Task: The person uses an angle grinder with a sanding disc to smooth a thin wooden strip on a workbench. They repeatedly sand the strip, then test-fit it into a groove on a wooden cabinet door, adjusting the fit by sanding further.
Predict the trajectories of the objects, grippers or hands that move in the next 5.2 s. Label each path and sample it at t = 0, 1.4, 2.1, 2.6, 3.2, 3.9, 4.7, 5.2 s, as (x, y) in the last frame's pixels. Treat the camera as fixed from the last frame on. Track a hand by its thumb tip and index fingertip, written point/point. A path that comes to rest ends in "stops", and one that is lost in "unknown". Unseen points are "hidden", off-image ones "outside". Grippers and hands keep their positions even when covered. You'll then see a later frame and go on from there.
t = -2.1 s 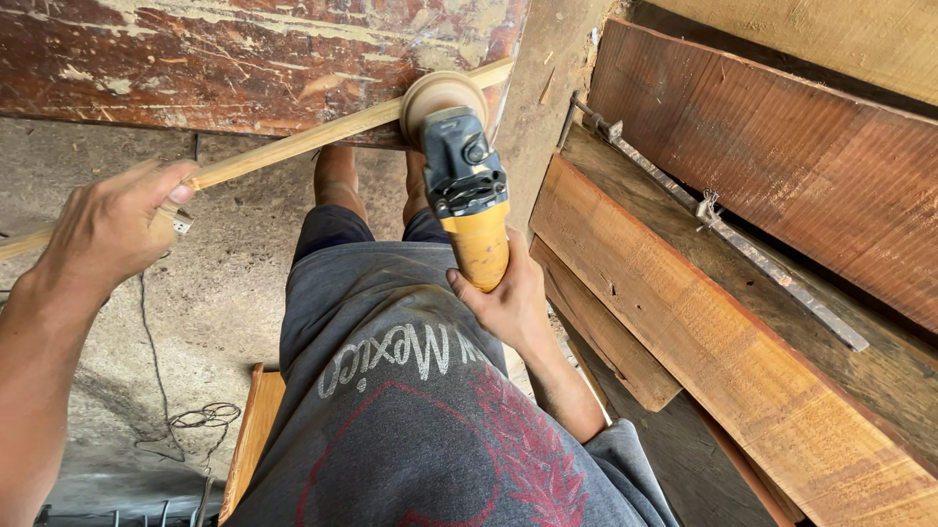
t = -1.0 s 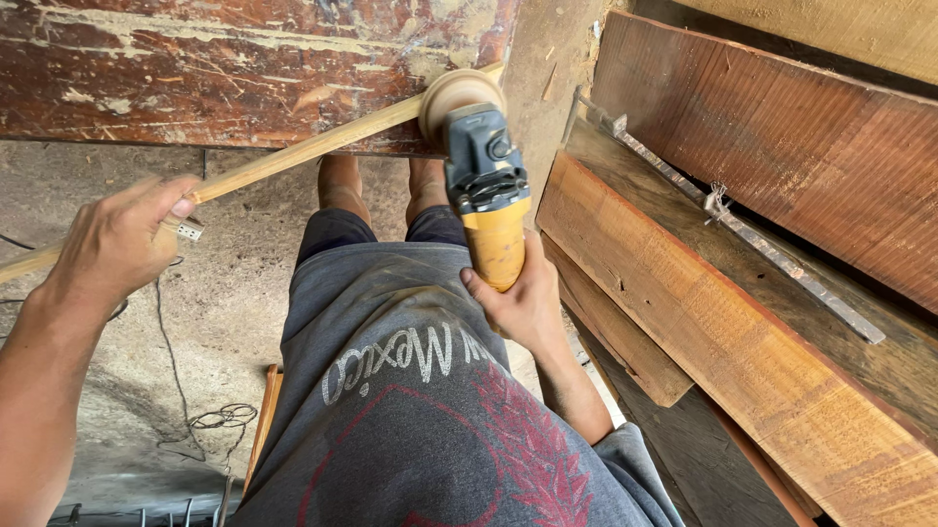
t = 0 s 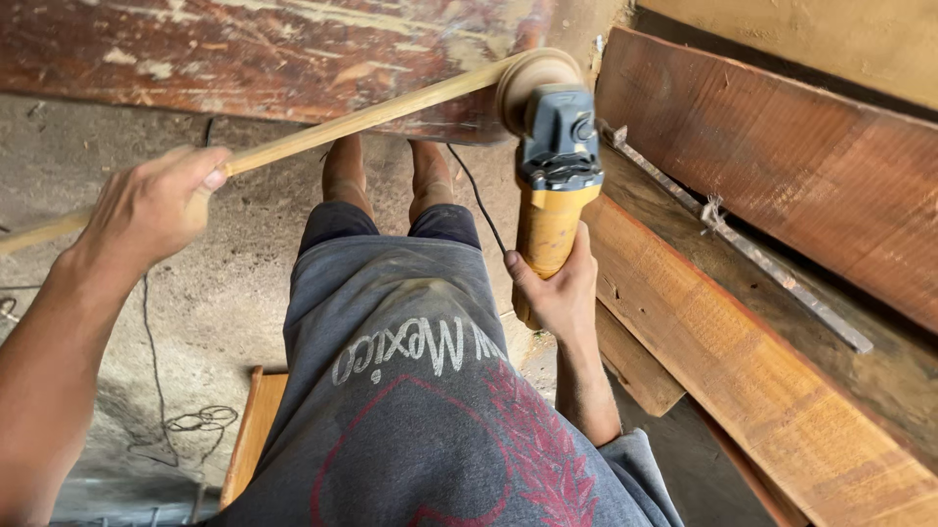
yellow angle grinder with sanding disc: (557, 176) (569, 218) (702, 322) (551, 368) outside outside outside outside
long thin pale wooden strip: (271, 152) (275, 142) (269, 33) (269, 33) (275, 43) (556, 213) (262, 405) (306, 487)
left hand: (203, 173)/(234, 162) (208, 162)/(217, 159) (559, 377)/(600, 359) (482, 365)/(455, 304) outside outside (245, 475)/(232, 486) (356, 512)/(352, 517)
right hand: (508, 254)/(548, 228) (520, 265)/(552, 236) (612, 290)/(609, 266) (493, 326)/(488, 269) (263, 124)/(221, 87) (494, 249)/(490, 231) (290, 471)/(251, 494) outside

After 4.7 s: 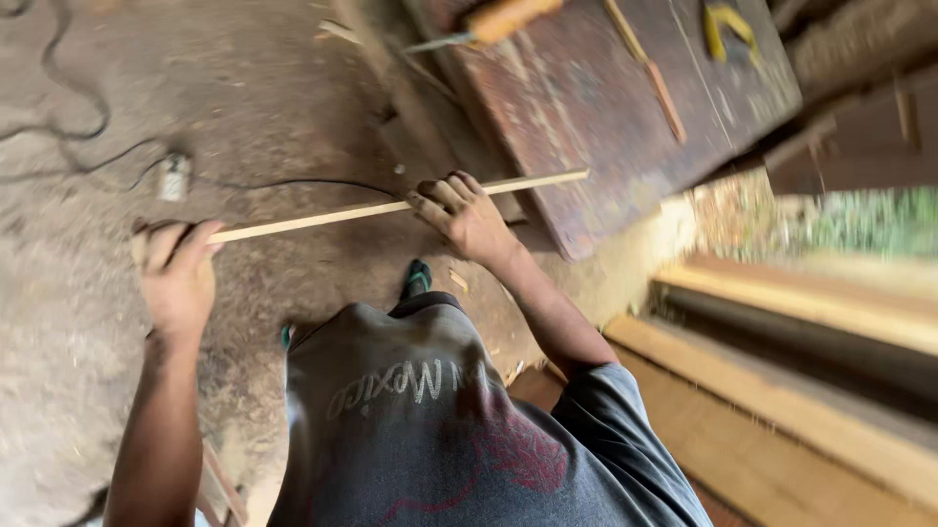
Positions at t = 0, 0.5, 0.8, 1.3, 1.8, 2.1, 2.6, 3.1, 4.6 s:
long thin pale wooden strip: (374, 209) (72, 389) outside outside outside outside outside outside outside
left hand: (218, 247)/(218, 233) outside outside outside outside outside outside outside outside
right hand: (427, 217)/(408, 195) (89, 324)/(30, 340) outside outside outside outside outside outside outside

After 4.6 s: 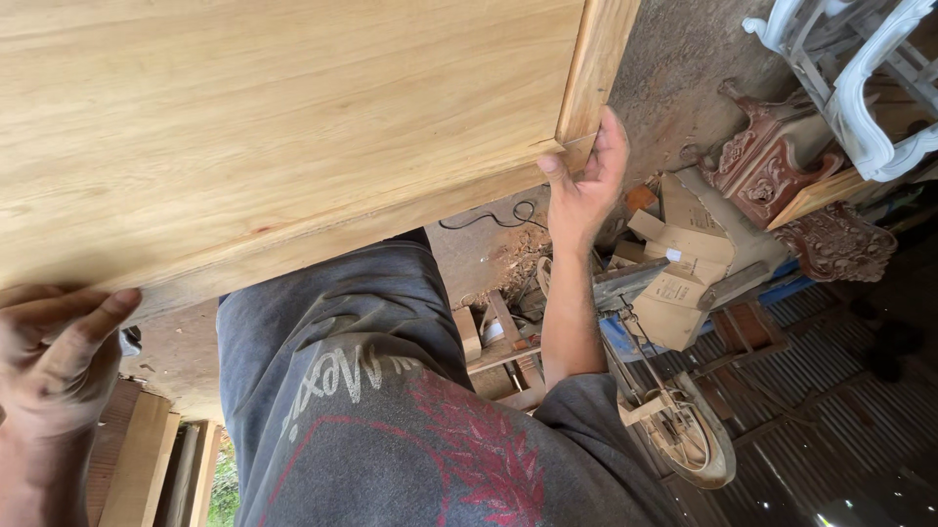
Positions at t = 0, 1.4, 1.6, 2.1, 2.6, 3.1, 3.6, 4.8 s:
long thin pale wooden strip: (293, 230) (289, 235) (294, 237) (292, 236) (317, 228) (319, 219) (333, 218) (272, 247)
left hand: (110, 299)/(135, 293) (89, 332)/(117, 319) (99, 330)/(126, 321) (79, 337)/(111, 328) (67, 331)/(91, 331) (51, 327)/(82, 335) (50, 314)/(71, 328) (102, 290)/(136, 284)
right hand: (543, 160)/(608, 112) (557, 148)/(580, 116) (547, 158)/(584, 114) (541, 161)/(580, 119) (543, 159)/(581, 114) (543, 158)/(580, 117) (532, 161)/(580, 118) (640, 179)/(736, 150)

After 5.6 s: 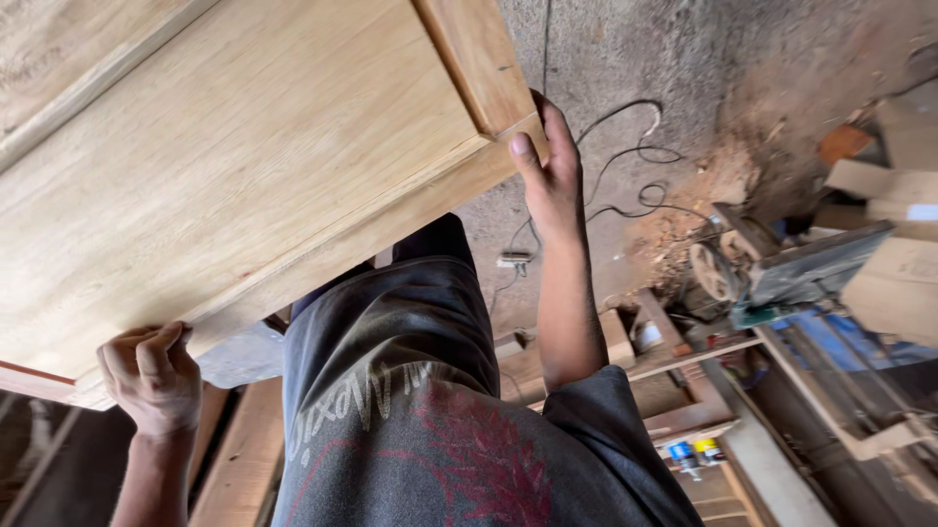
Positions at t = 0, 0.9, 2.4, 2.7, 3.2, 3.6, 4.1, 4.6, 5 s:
long thin pale wooden strip: (286, 259) (273, 276) (312, 338) (310, 324) (307, 256) (238, 280) (210, 298) (189, 314) (186, 332)
left hand: (180, 328)/(175, 338) (177, 325)/(167, 318) (157, 357)/(171, 357) (160, 351)/(166, 353) (200, 326)/(185, 318) (121, 359)/(52, 382) (87, 374)/(84, 356) (112, 374)/(45, 371) (93, 395)/(61, 406)
right hand: (520, 136)/(520, 96) (517, 133)/(514, 97) (533, 156)/(548, 130) (526, 147)/(534, 125) (523, 118)/(545, 81) (337, 234)/(346, 190) (304, 248)/(298, 244) (288, 256)/(277, 249) (287, 263)/(280, 254)

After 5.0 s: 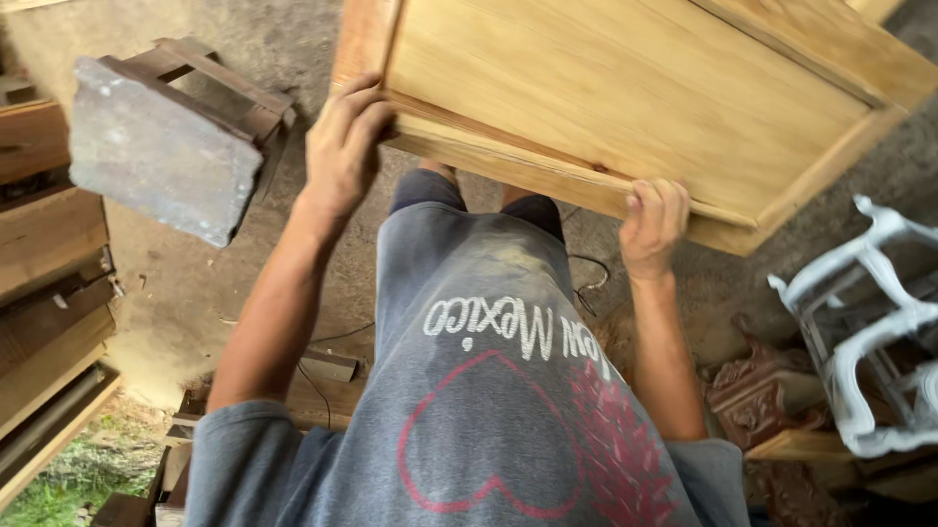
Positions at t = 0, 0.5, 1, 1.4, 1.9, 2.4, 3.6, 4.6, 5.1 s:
long thin pale wooden strip: (550, 165) (533, 229) (565, 204) (613, 197) (596, 168) (593, 167) (589, 163) (607, 168) (614, 168)
left hand: (394, 119)/(390, 103) (368, 164)/(365, 161) (382, 139)/(404, 120) (405, 113)/(397, 86) (403, 86)/(355, 45) (398, 89)/(353, 36) (420, 97)/(367, 30) (637, 193)/(666, 190) (665, 200)/(668, 188)
right hand: (636, 195)/(640, 186) (649, 260)/(655, 253) (661, 257)/(666, 249) (668, 223)/(671, 216) (659, 193)/(658, 187) (656, 192)/(658, 187) (706, 215)/(756, 211) (748, 222)/(747, 222) (746, 220)/(756, 222)

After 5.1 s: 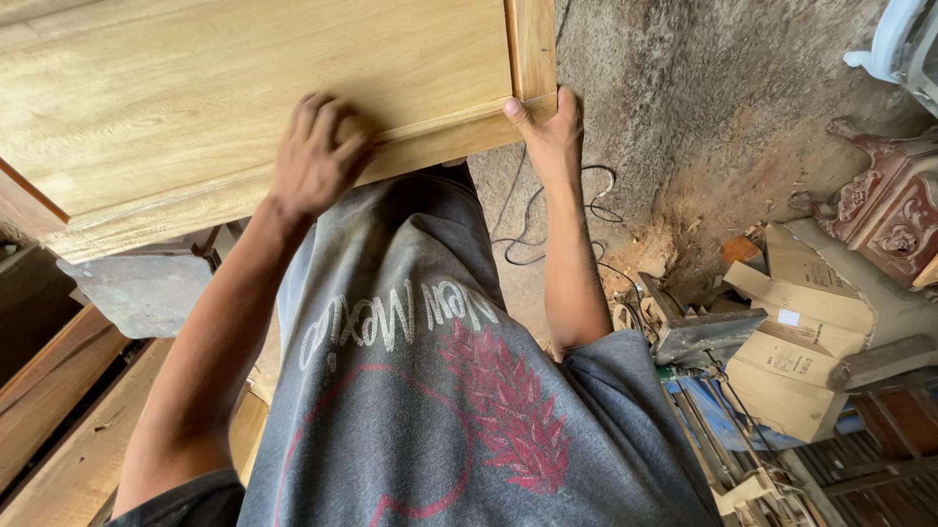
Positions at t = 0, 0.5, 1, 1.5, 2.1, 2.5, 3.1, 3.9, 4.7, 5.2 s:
long thin pale wooden strip: (293, 161) (299, 162) (295, 154) (300, 160) (285, 143) (291, 140) (290, 141) (324, 157) (338, 182) (303, 161)
left hand: (379, 151)/(375, 137) (443, 131)/(462, 112) (439, 128)/(453, 115) (416, 127)/(451, 99) (419, 117)/(434, 82) (418, 119)/(435, 86) (420, 120)/(432, 82) (416, 138)/(428, 85) (424, 132)/(428, 89) (337, 139)/(303, 83)
right hand: (503, 104)/(544, 89) (512, 106)/(563, 78) (504, 104)/(559, 78) (496, 126)/(562, 77) (491, 116)/(561, 82) (491, 113)/(558, 79) (494, 106)/(551, 77) (488, 120)/(550, 71) (536, 111)/(542, 84) (514, 101)/(525, 85)

